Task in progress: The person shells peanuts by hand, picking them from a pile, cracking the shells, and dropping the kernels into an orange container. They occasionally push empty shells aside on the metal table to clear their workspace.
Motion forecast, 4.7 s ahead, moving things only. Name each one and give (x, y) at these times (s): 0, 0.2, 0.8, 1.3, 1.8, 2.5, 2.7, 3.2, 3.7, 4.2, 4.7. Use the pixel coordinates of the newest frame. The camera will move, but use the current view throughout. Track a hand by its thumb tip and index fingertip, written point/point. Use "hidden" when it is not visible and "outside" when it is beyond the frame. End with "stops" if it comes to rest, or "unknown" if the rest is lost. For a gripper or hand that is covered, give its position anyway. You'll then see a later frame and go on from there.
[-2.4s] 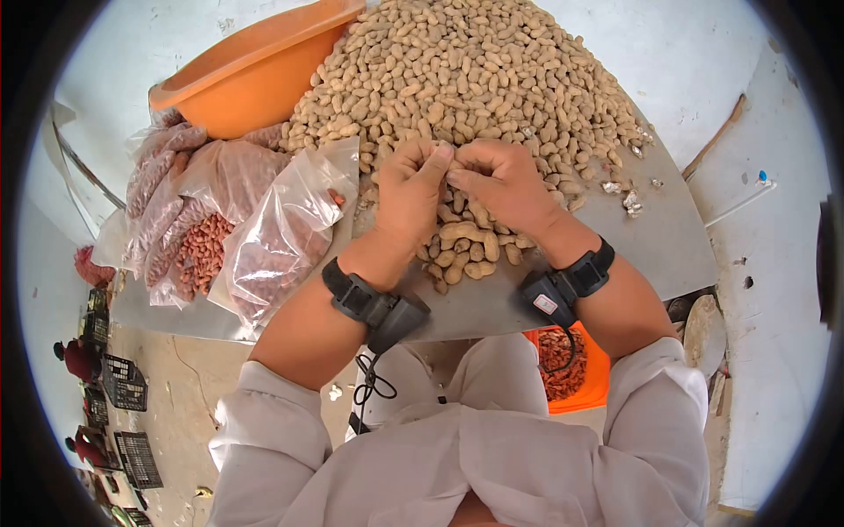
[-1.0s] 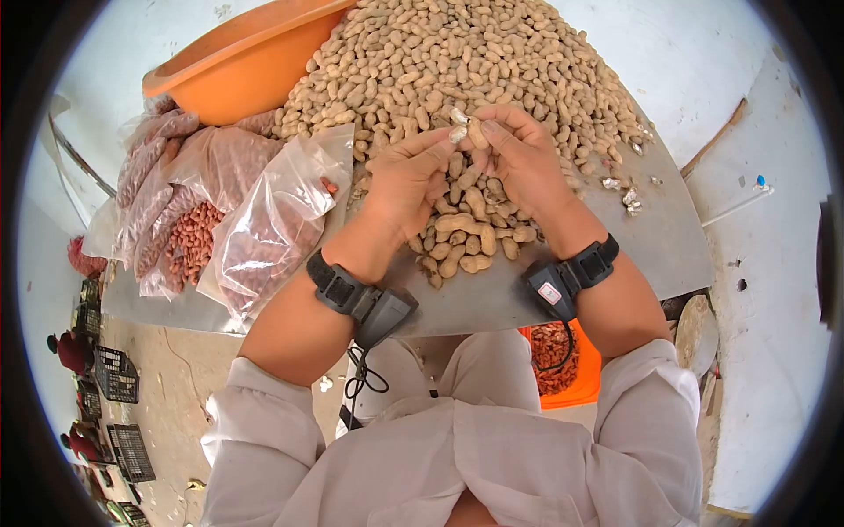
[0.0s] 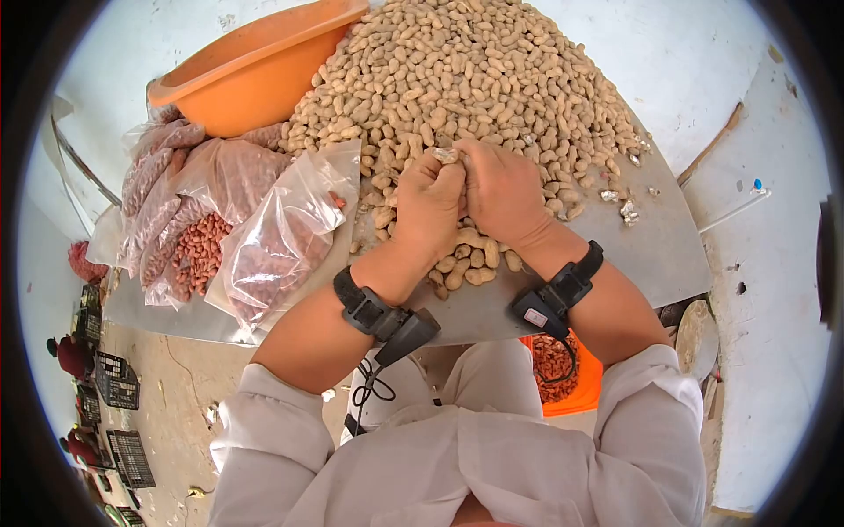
tan peanut pod: (446, 155) (441, 160) (462, 159) (465, 152) (454, 142) (457, 156) (471, 155) (550, 128) hidden hidden hidden
left hand: (459, 162)/(466, 169) (456, 163)/(459, 172) (468, 162)/(468, 169) (466, 160)/(474, 159) (438, 150)/(459, 158) (451, 166)/(465, 142) (468, 182)/(460, 130) (453, 161)/(467, 158) (434, 146)/(441, 170) (433, 147)/(443, 166) (433, 148)/(446, 164)
right hand: (468, 164)/(464, 147) (466, 161)/(462, 149) (487, 146)/(471, 149) (484, 141)/(471, 151) (470, 141)/(464, 136) (465, 156)/(453, 155) (463, 174)/(456, 167) (528, 135)/(524, 130) (624, 170)/(626, 169) (619, 157)/(614, 149) (631, 189)/(620, 180)

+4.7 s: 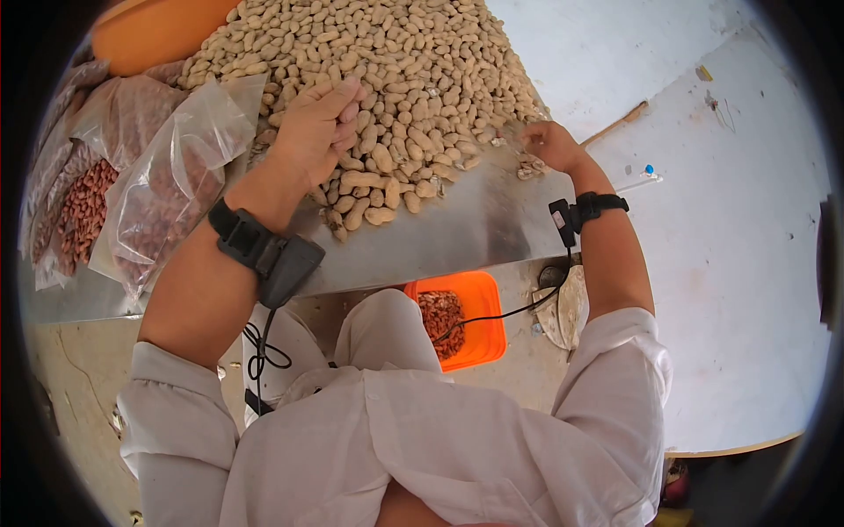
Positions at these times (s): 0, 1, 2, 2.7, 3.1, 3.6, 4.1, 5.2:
tan peanut pod: hidden (361, 73) (388, 85) (359, 87) (394, 60) (530, 160) hidden hidden
handful of red peanut kernels: hidden hidden hidden (348, 120) (355, 126) (345, 118) (340, 115) (339, 97)
left hand: (353, 79)/(362, 96) (362, 79)/(369, 68) (370, 90)/(384, 84) (338, 81)/(356, 98) (354, 90)/(378, 102) (357, 87)/(371, 89) (352, 84)/(368, 87) (375, 85)/(377, 80)
right hand: (529, 149)/(519, 140) (377, 69)/(360, 75) (394, 80)/(382, 92) (365, 88)/(367, 78) (400, 61)/(396, 58) (544, 159)/(534, 151) (490, 139)/(484, 132) (388, 95)/(385, 84)

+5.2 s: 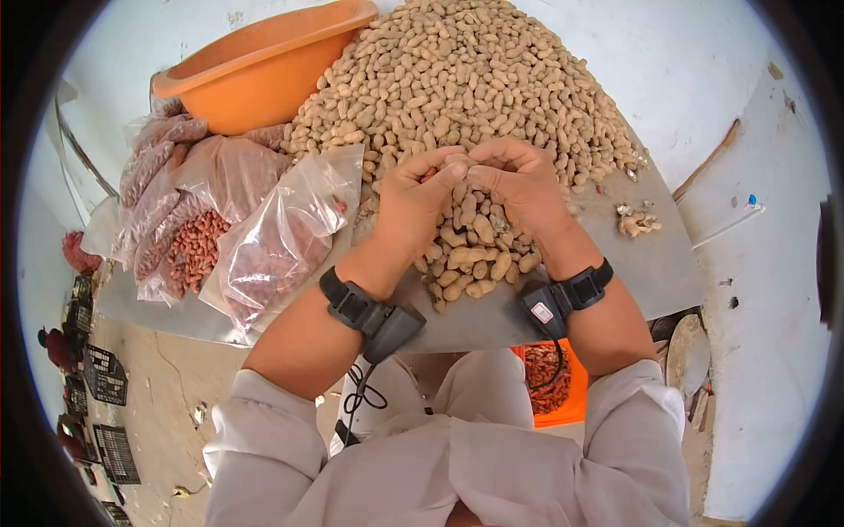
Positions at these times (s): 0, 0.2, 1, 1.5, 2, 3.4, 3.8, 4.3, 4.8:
tan peanut pod: (460, 161) (460, 160) (461, 158) (453, 170) (499, 136) hidden hidden hidden hidden
tan peanut pod: hidden hidden hidden hidden hidden hidden (384, 178) (444, 138) (450, 154)
handful of red peanut kernels: (429, 174) (430, 177) (434, 188) (437, 194) (435, 194) (393, 172) (398, 171) (407, 169) (417, 167)
left hand: (459, 161)/(463, 152) (461, 166)/(467, 165) (445, 156)/(462, 163) (435, 162)/(448, 172) (440, 167)/(465, 161) (381, 140)/(400, 135) (377, 143)/(397, 135) (428, 144)/(437, 133) (450, 156)/(456, 156)
right hand: (473, 170)/(470, 158) (471, 175)/(465, 157) (469, 171)/(466, 140) (468, 178)/(455, 152) (504, 148)/(502, 116) (521, 196)/(517, 181) (388, 180)/(378, 171) (452, 150)/(454, 126) (457, 166)/(452, 168)

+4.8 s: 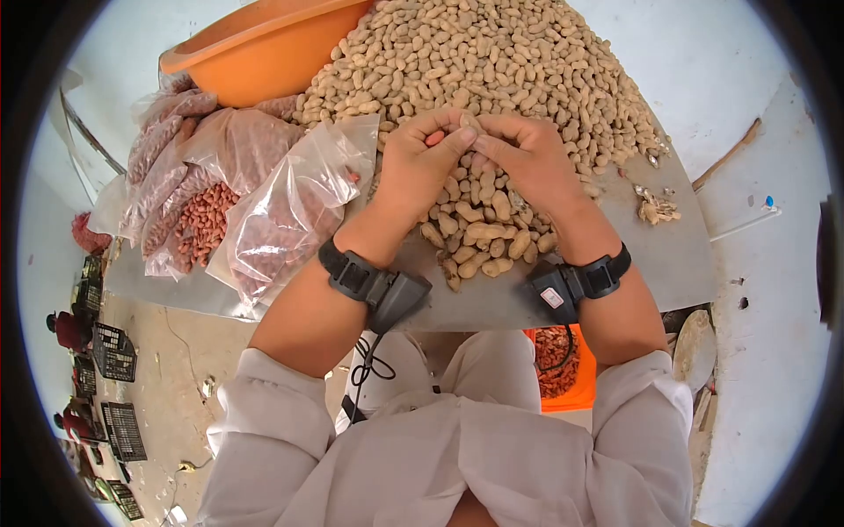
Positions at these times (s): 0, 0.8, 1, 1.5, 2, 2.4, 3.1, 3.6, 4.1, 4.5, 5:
tan peanut pod: (471, 125) (470, 126) (480, 119) (459, 130) (527, 103) (656, 168) hidden hidden hidden hidden hidden
handful of red peanut kernels: (435, 137) (438, 147) (439, 150) (440, 155) (429, 152) (425, 152) (429, 143) (443, 152) (453, 147) stops
left hand: (471, 127)/(477, 127) (464, 127)/(473, 129) (458, 128)/(472, 127) (430, 121)/(444, 137) (407, 116)/(446, 116) (403, 120)/(441, 110) (427, 113)/(440, 112) (445, 119)/(457, 116) (482, 143)/(487, 125) (479, 142)/(483, 146) (477, 141)/(482, 142)
right hand: (478, 138)/(472, 140) (479, 131)/(470, 145) (486, 123)/(476, 132) (474, 136)/(469, 123) (539, 108)/(535, 101) (661, 177)/(658, 169) (497, 186)/(474, 182) (499, 156)/(490, 142) (502, 127)/(487, 129) (486, 147)/(478, 153) (489, 146)/(486, 153)

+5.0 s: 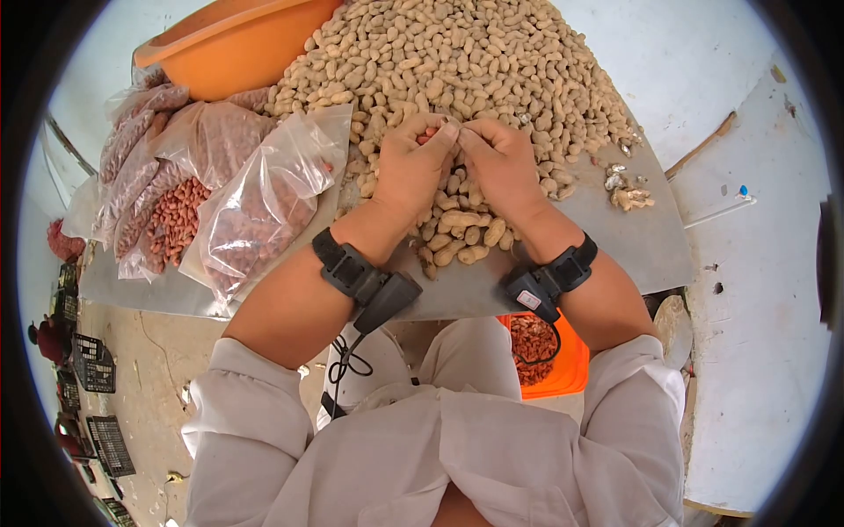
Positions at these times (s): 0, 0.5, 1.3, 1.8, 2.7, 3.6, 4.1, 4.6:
tan peanut pod: (455, 124) (452, 113) (430, 120) hidden hidden hidden hidden hidden
tan peanut pod: hidden hidden hidden hidden (455, 116) (456, 120) (423, 127) (438, 100)
handful of red peanut kernels: (427, 134) (435, 143) (422, 153) (405, 139) (417, 128) (415, 133) (416, 152) (414, 147)
left hand: (453, 128)/(457, 129) (430, 115)/(449, 123) (424, 114)/(424, 133) (398, 104)/(422, 100) (445, 116)/(450, 106) (439, 119)/(449, 117) (410, 110)/(422, 122) (406, 108)/(429, 115)
right hand: (464, 133)/(460, 141) (464, 118)/(454, 128) (449, 123)/(442, 106) (607, 138)/(596, 121) (460, 129)/(456, 121) (466, 124)/(453, 119) (436, 129)/(427, 115) (450, 110)/(440, 97)

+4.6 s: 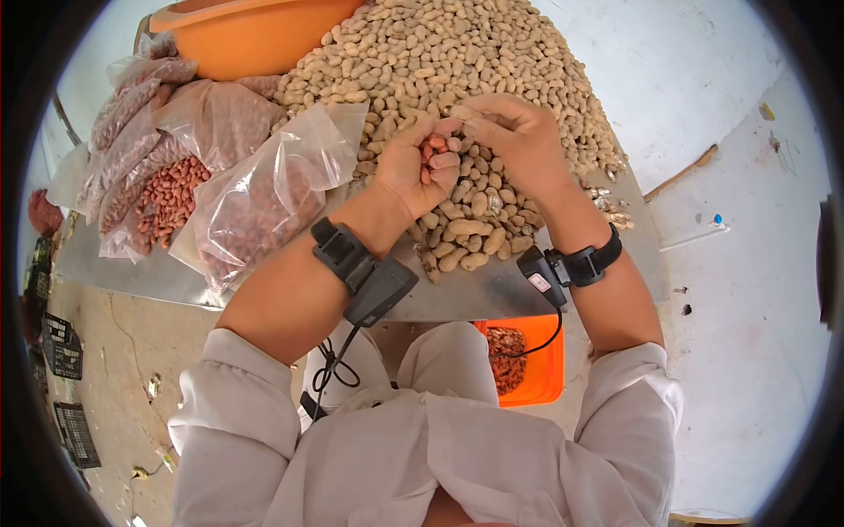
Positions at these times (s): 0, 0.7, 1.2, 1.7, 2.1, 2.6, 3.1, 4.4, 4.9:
handful of red peanut kernels: (431, 154) (454, 160) hidden hidden hidden hidden hidden hidden hidden
left hand: (427, 117)/(450, 126) (469, 132)/(476, 138) (357, 139)/(351, 135) (351, 149)/(345, 142) (495, 234)/(500, 212) (461, 256)/(485, 214) (449, 246)/(473, 227) (457, 255)/(472, 239) (451, 280)/(462, 254)
right hand: (474, 124)/(466, 111) (572, 186)/(572, 171) (560, 269)/(563, 260) (577, 267)/(577, 254) (519, 258)/(516, 243) (492, 252)/(489, 226) (506, 243)/(504, 216) (529, 237)/(528, 212) (459, 296)/(463, 276)

